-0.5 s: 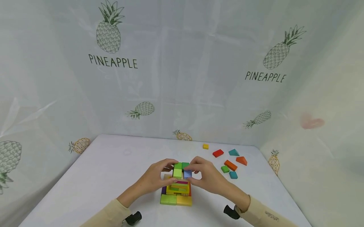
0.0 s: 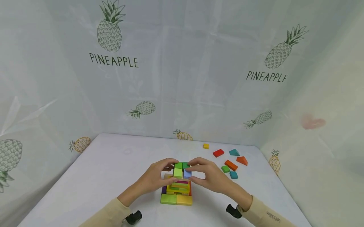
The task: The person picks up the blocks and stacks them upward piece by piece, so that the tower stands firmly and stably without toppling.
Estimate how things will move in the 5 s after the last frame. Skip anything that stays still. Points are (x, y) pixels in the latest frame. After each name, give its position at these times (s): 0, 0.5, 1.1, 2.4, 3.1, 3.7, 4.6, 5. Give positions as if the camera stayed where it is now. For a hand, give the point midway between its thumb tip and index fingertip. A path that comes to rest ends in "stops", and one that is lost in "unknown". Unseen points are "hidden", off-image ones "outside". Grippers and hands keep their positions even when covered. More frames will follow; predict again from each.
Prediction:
golden yellow square block: (206, 146) (206, 146) (206, 146) (203, 149) (202, 154) (194, 153) (183, 164) (179, 164)
right hand: (188, 178) (187, 179) (202, 157) (203, 152) (202, 157) (193, 155) (184, 167) (181, 169)

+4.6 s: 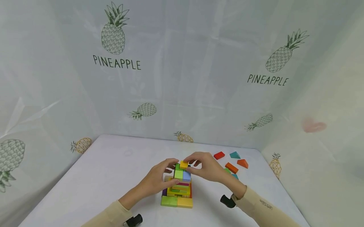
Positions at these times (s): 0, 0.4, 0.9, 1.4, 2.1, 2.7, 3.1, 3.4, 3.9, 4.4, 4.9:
yellow square block: (214, 174) (214, 174) (214, 174) (214, 174) (213, 175) (204, 164) (191, 166) (188, 166) stops
right hand: (185, 169) (182, 170) (184, 168) (212, 172) (214, 178) (204, 169) (190, 171) (186, 171) (187, 170) (217, 166) (228, 174)

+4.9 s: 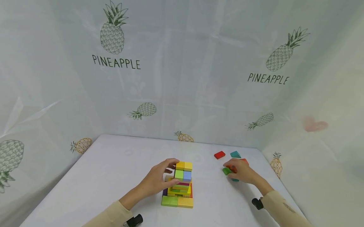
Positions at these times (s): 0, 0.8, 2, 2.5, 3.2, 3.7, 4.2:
green square block: (226, 170) (223, 173) (187, 174) (186, 174) (180, 173) stops
right hand: (228, 173) (224, 177) (185, 179) (188, 181) (183, 181) stops

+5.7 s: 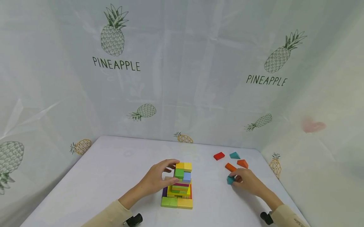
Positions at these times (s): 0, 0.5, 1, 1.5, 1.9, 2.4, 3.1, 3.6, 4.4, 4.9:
teal square block: (231, 180) (209, 172) (193, 174) (190, 174) stops
orange rectangular block: (230, 167) (230, 167) (230, 167) (230, 167) (230, 167) (230, 167) (230, 167) (231, 167) (214, 162) (192, 163)
right hand: (233, 183) (211, 178) (193, 179) (190, 180) (188, 181) (188, 180) (229, 166) (233, 170) (216, 164) (192, 165)

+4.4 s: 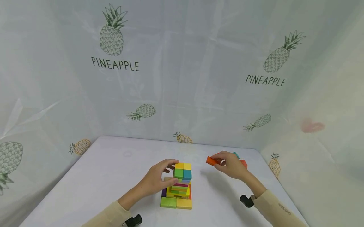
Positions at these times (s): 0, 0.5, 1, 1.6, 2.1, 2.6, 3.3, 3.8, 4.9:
orange rectangular block: (213, 162) (191, 163) (184, 164) stops
red rectangular block: (218, 156) (218, 156) (218, 156) (218, 156) (218, 156) (218, 156) (218, 156) (215, 161) (201, 164)
right hand: (215, 165) (191, 166) (187, 168) (185, 168) (194, 164) (223, 161) (219, 159) (219, 163) (205, 167)

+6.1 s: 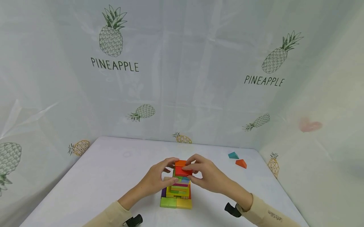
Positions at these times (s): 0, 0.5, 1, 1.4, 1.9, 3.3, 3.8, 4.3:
orange trapezoid block: (241, 163) (241, 163) (241, 163) (241, 163) (242, 163) (209, 154) (189, 160) (183, 162)
right hand: (186, 177) (186, 177) (206, 168) (237, 163) (246, 165) (212, 156) (191, 162) (186, 164)

